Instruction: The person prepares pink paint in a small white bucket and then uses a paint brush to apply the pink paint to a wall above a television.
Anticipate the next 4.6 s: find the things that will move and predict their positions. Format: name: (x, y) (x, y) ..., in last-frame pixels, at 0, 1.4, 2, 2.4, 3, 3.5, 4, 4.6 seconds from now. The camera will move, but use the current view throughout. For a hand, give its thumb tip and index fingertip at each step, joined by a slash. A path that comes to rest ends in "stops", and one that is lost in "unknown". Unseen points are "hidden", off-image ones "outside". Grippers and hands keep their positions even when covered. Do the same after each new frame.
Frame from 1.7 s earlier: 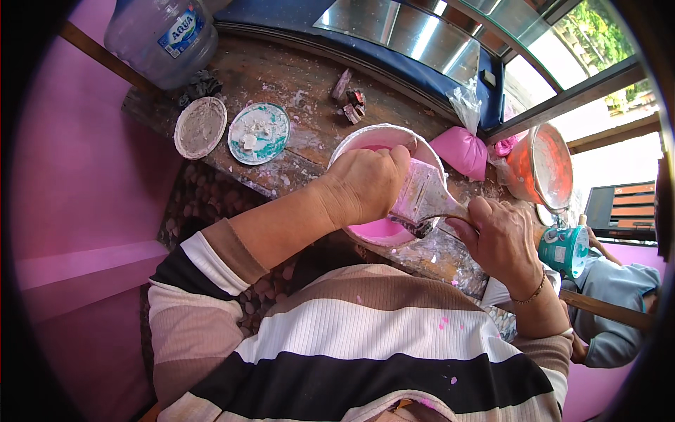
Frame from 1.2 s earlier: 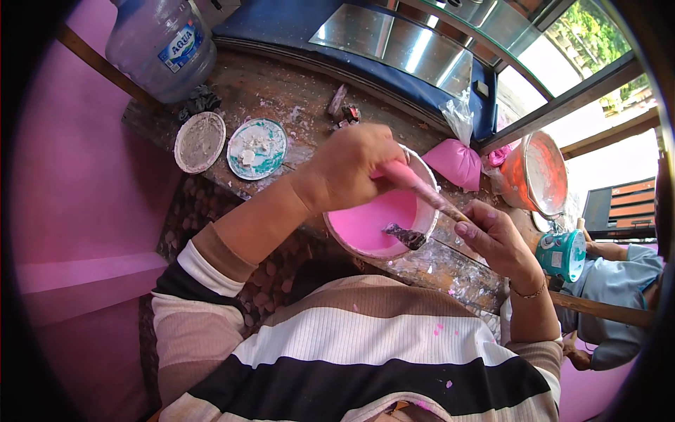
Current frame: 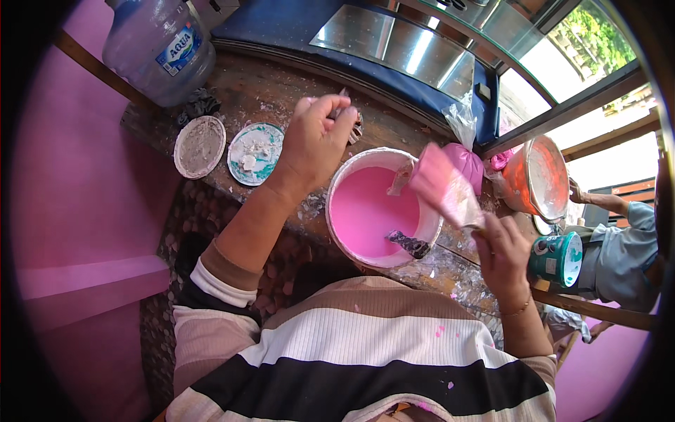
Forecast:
wide paint brush with pink bristles: (454, 195) (457, 180) (408, 209) (421, 293) (384, 421) outside (392, 409) outside
white paint bucket with stirring stick: (383, 209) (367, 166) (362, 154) (362, 154) (362, 154) (362, 154) hidden hidden
left hand: (355, 115)/(349, 108) (340, 118)/(340, 129) (291, 156)/(290, 141) (291, 230)/(288, 225) (443, 398)/(423, 414) (460, 387)/(454, 385) (467, 389)/(459, 389) outside
right hand: (476, 234)/(483, 215) (427, 209)/(419, 206) (419, 263)/(422, 257) (401, 329)/(393, 324) outside outside (378, 414)/(373, 410) outside

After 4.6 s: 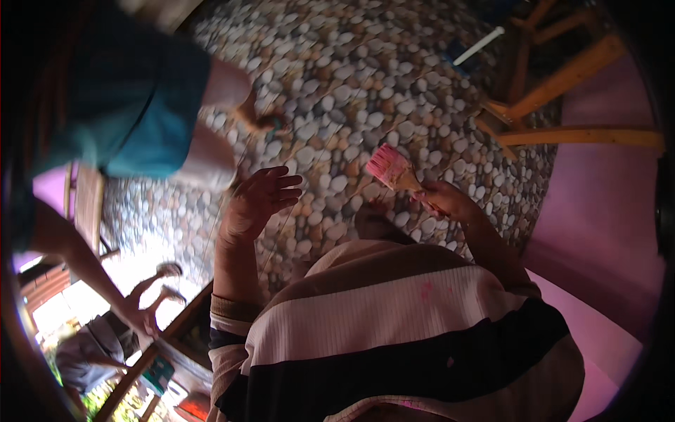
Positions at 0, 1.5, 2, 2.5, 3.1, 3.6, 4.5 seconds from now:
wide paint brush with pink bristles: (398, 174) outside outside hidden hidden hidden hidden
left hand: (258, 179)/(284, 168) (243, 19)/(234, 28) outside outside outside unknown
right hand: (417, 195)/(414, 201) outside outside unknown

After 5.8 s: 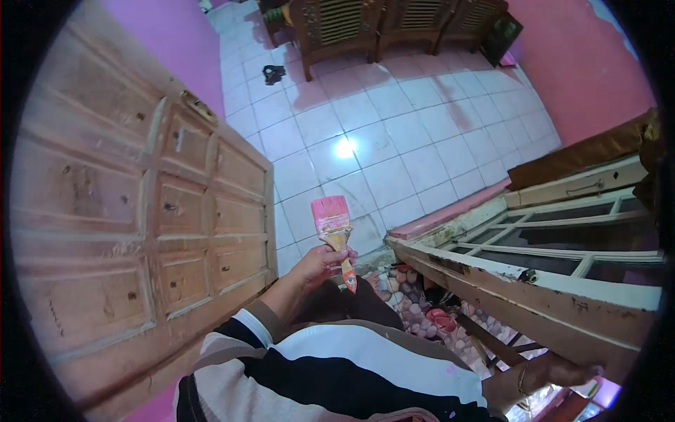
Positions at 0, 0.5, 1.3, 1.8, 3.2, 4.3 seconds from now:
wide paint brush with pink bristles: (334, 230) (381, 216) (313, 146) (308, 102) outside outside
left hand: (346, 252)/(352, 251) (379, 234)/(381, 238) (315, 160)/(322, 163) (315, 110)/(322, 114) (241, 117)/(240, 120) (221, 9)/(222, 14)
right hand: (601, 370)/(611, 343) (557, 357)/(586, 344) (435, 196)/(467, 180) (427, 170)/(433, 167) outside outside

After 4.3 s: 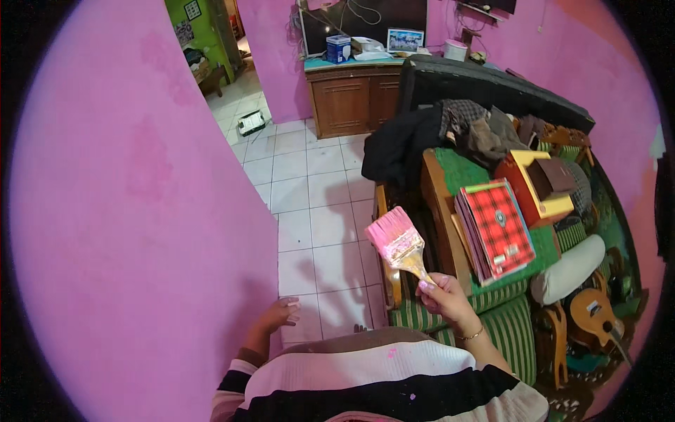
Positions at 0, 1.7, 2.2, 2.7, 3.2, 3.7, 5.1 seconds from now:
wide paint brush with pink bristles: (403, 250) (390, 73) (407, 68) (426, 73) (435, 72) (457, 64) (454, 39)
left hand: (298, 305)/(296, 298) (286, 149)/(283, 152) (328, 117)/(327, 119) (394, 68)/(396, 68) (427, 57)/(429, 54) (427, 66)/(425, 64) (408, 42)/(402, 37)
right hand: (421, 285)/(420, 295) (385, 78)/(382, 82) (399, 74)/(395, 77) (416, 76)/(412, 77) (424, 72)/(419, 73) (451, 65)/(448, 67) (457, 37)/(457, 38)

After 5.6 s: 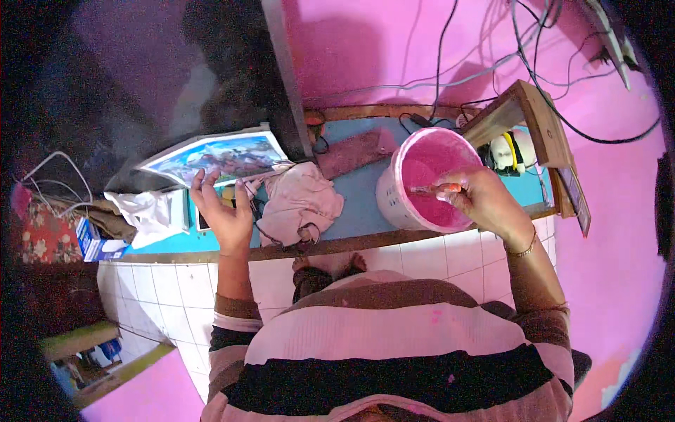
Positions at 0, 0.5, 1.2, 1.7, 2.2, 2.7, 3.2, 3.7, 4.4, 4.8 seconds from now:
wide paint brush with pink bristles: (427, 191) (423, 187) (463, 198) (466, 223) (465, 210) (461, 209) stops
small dark multicolored trinket: (314, 127) (314, 127) (314, 127) (314, 127) (314, 127) (295, 134) (282, 139) (280, 133) (284, 133) (286, 133)
left hand: (237, 183)/(217, 172) (341, 215)/(333, 200) (409, 190)/(385, 185) (399, 203)/(387, 198) (400, 202)/(390, 197) (342, 128)/(334, 117) (314, 131)/(303, 124) (317, 140)/(306, 127) (330, 131)/(320, 124) (328, 130)/(319, 114)
right hand: (449, 196)/(443, 187) (433, 193)/(426, 186) (483, 231)/(482, 208) (482, 253)/(484, 229) (475, 240)/(479, 221) stops

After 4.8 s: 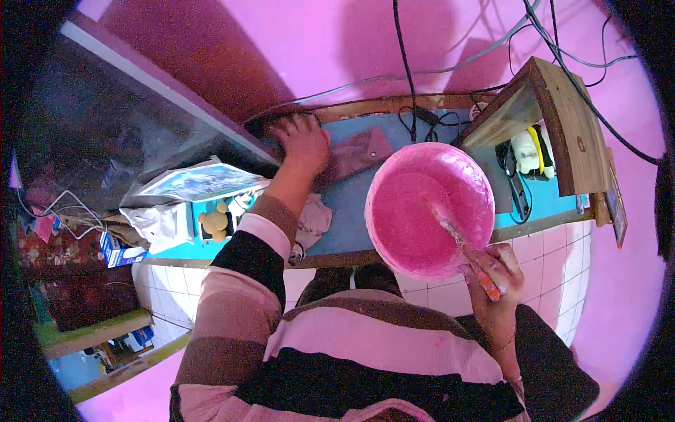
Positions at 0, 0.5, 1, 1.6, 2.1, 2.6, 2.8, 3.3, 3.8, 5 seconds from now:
wide paint brush with pink bristles: (454, 232) (480, 220) (478, 228) (315, 411) (148, 378) (94, 338) (91, 329) (86, 310) (73, 296) (40, 271)
small white bucket with pink-coated interior: (429, 211) (428, 210) (421, 219) (315, 310) (154, 314) (106, 302) (107, 300) (104, 288) (89, 279) (72, 267)
small dark multicolored trinket: (274, 142) (297, 155) (297, 155) hidden hidden hidden hidden hidden hidden hidden
left hand: (319, 134)/(310, 117) (382, 191)/(370, 189) (374, 217)/(363, 207) (257, 299)/(268, 280) (134, 309)/(140, 295) (100, 314)/(100, 305) (99, 313)/(99, 308) (93, 303)/(91, 294) (78, 287)/(77, 281) (65, 270)/(64, 268)
right hand: (467, 270)/(472, 252) (528, 258)/(526, 239) (555, 255)/(537, 239) outside outside/(164, 412) (122, 378)/(104, 364) (120, 369)/(102, 359) (108, 342)/(97, 337) (93, 326)/(79, 315) (49, 291)/(43, 284)

